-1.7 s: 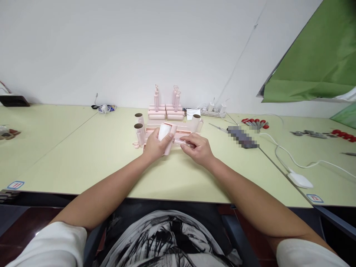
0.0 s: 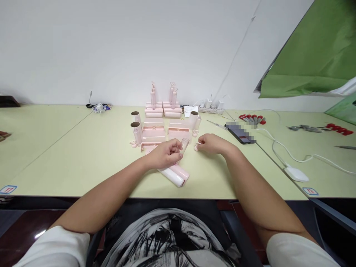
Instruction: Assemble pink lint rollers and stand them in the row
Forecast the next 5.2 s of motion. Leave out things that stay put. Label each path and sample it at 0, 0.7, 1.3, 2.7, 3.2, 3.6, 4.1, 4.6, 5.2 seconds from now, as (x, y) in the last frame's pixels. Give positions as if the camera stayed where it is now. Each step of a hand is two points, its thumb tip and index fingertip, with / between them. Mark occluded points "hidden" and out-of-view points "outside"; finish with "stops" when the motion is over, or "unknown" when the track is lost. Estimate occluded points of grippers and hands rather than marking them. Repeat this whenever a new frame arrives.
pink lint roller with clear handle: (175, 174) (162, 178) (153, 178) (156, 155) (167, 140) (174, 128) (177, 131) (183, 132) (174, 153)
pink handle cap with loop: (197, 146) (188, 146) (184, 148) (144, 119) (132, 113) (133, 115) (139, 117) (152, 127) (164, 121)
translucent roller cover: (177, 135) (177, 135) (177, 135) (178, 137) (188, 136) (189, 133) (187, 134) (190, 133) (178, 160)
left hand: (181, 157)/(180, 153) (181, 160)/(180, 159) (185, 157)/(176, 158) (152, 127)/(156, 135) (140, 116)/(151, 122) (146, 117)/(147, 116) (150, 121)/(152, 120) (168, 131)/(167, 127) (172, 136)/(173, 135)
right hand: (197, 149)/(204, 148) (186, 151)/(191, 156) (181, 146)/(192, 153) (185, 136)/(182, 133) (190, 134)/(188, 127) (190, 134)/(191, 118) (187, 137)/(188, 120) (190, 131)/(191, 118) (180, 153)/(176, 138)

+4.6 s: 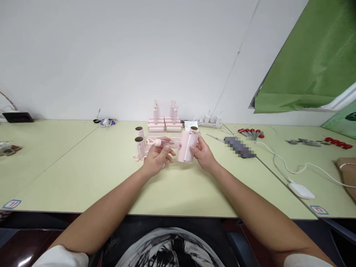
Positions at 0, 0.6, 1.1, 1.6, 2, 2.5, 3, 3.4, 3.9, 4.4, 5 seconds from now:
pink lint roller with clear handle: (184, 146) (176, 166) (165, 138) (145, 120) (140, 115) (142, 119) stops
pink handle cap with loop: (156, 142) (167, 137) (136, 104) (137, 99) (137, 98) (141, 102) stops
translucent roller cover: (191, 147) (180, 174) (173, 143) (149, 123) (141, 118) (144, 122) (145, 123) (145, 123) hidden hidden hidden
left hand: (170, 145)/(169, 141) (174, 150)/(174, 149) (155, 119)/(156, 122) unknown
right hand: (190, 145)/(191, 132) (182, 166)/(177, 151) (188, 153)/(182, 141) (182, 156)/(178, 147) (179, 160)/(175, 153) (178, 164)/(173, 155) (178, 164)/(174, 156) (178, 163)/(174, 157) (180, 157)/(178, 153) (179, 159)/(177, 155) (173, 168)/(168, 165)

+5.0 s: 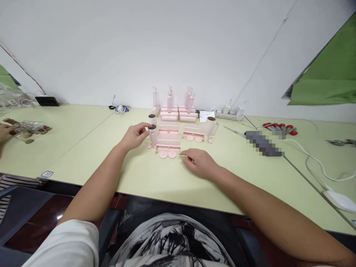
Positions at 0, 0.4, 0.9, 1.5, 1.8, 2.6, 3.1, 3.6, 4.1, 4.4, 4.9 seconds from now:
white adhesive paper roll: (152, 134) (152, 134) (143, 130) (152, 141) (169, 157) (172, 158) (171, 155) (178, 159) (192, 150) stops
pink round end disc: (172, 154) (172, 155) (173, 164) (177, 167) (188, 151) (181, 151) (177, 148) (181, 148) (199, 137) stops
pink round end disc: (164, 154) (164, 154) (164, 154) (164, 154) hidden hidden hidden hidden hidden hidden (169, 161)
left hand: (149, 132)/(152, 129) (150, 133)/(149, 131) (140, 125)/(137, 126) (153, 133)/(149, 123) (176, 161)/(176, 143) (179, 162)/(178, 145) (177, 158)/(173, 138) (181, 165)/(177, 137) (168, 163)/(173, 147) (166, 162)/(174, 149) (168, 166)/(175, 159)
right hand: (184, 159)/(179, 155) (173, 167)/(173, 157) (175, 170)/(175, 167) (177, 171)/(178, 170) (186, 153)/(187, 151) (182, 157)/(181, 149) (179, 163)/(177, 148) (178, 162)/(177, 145) (193, 147)/(196, 136) stops

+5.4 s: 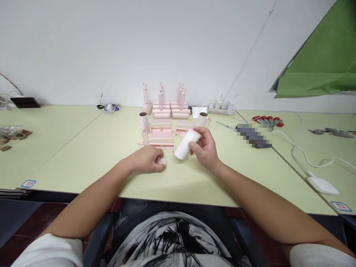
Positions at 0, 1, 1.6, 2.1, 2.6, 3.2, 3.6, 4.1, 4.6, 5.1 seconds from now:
white adhesive paper roll: (187, 145) (179, 145) (179, 147) (175, 146) (172, 163) (191, 143) (198, 131) (199, 134) (188, 145) (187, 148)
pink round end disc: hidden hidden hidden hidden (178, 179) (199, 153) hidden hidden hidden hidden
pink round end disc: (162, 161) (164, 145) (164, 146) (161, 142) (167, 147) hidden hidden hidden hidden hidden
pink roller frame: (165, 147) (165, 147) (165, 147) (165, 147) (165, 147) (165, 147) (171, 153) (175, 136) (185, 132) (184, 136)
left hand: (162, 166)/(159, 164) (165, 150)/(164, 142) (164, 149)/(164, 143) (161, 142)/(164, 139) (164, 143)/(162, 151) (163, 143)/(163, 143) (167, 152)/(162, 153) (169, 130)/(166, 132) (183, 129)/(176, 137) (185, 132)/(182, 139)
right hand: (189, 142)/(194, 131) (184, 152)/(185, 142) (179, 155)/(178, 143) (179, 157)/(175, 141) (173, 187)/(164, 148) (193, 154)/(186, 133) (217, 121)/(192, 126) (219, 120)/(190, 128) (200, 128)/(174, 144) (199, 128)/(173, 140)

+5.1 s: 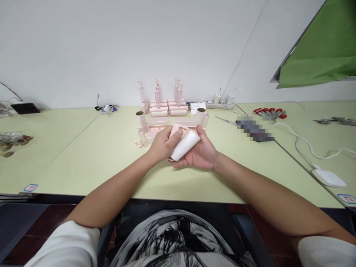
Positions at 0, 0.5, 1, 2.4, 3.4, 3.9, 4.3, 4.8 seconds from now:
pink roller frame: (176, 134) (177, 141) (177, 143) (178, 146) (181, 149) (181, 148) (182, 147) (179, 143)
left hand: (181, 130)/(180, 137) (180, 132)/(177, 137) (179, 131)/(177, 137) (184, 139)/(175, 146) (180, 147)/(175, 150) (178, 146)/(176, 147) (180, 142)/(180, 144) (184, 143)/(180, 143)
right hand: (197, 125)/(170, 138) (193, 128)/(173, 138) (193, 128)/(172, 140) (179, 145)/(181, 150) (175, 147)/(190, 153) (176, 146)/(190, 152) (176, 147)/(189, 149) (180, 150)/(182, 146)

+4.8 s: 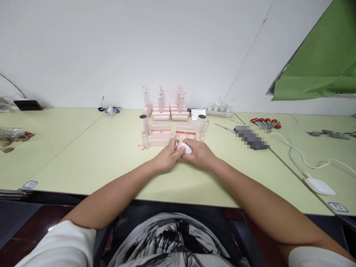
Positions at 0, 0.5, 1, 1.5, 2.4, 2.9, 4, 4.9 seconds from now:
white adhesive paper roll: (185, 148) (185, 148) (185, 148) (185, 148) (199, 140) (198, 143) (192, 148) (189, 150)
pink roller frame: (180, 146) (180, 146) (180, 146) (180, 146) (191, 140) (191, 143) (185, 149) (183, 152)
clear pink handle tube: (146, 140) (146, 140) (146, 140) (146, 140) (145, 139) (165, 146) (175, 153) (175, 153)
left hand: (185, 147)/(181, 147) (184, 147)/(181, 146) (184, 146)/(181, 146) (185, 147)/(182, 144) (150, 141)/(145, 139) (171, 146)/(168, 148) (181, 153)/(176, 159) (180, 155)/(174, 160)
right hand: (181, 154)/(182, 149) (179, 153)/(181, 150) (180, 152)/(182, 150) (180, 152)/(181, 149) (191, 134)/(193, 134) (192, 134)/(190, 137) (183, 145)/(183, 140) (179, 147)/(183, 143)

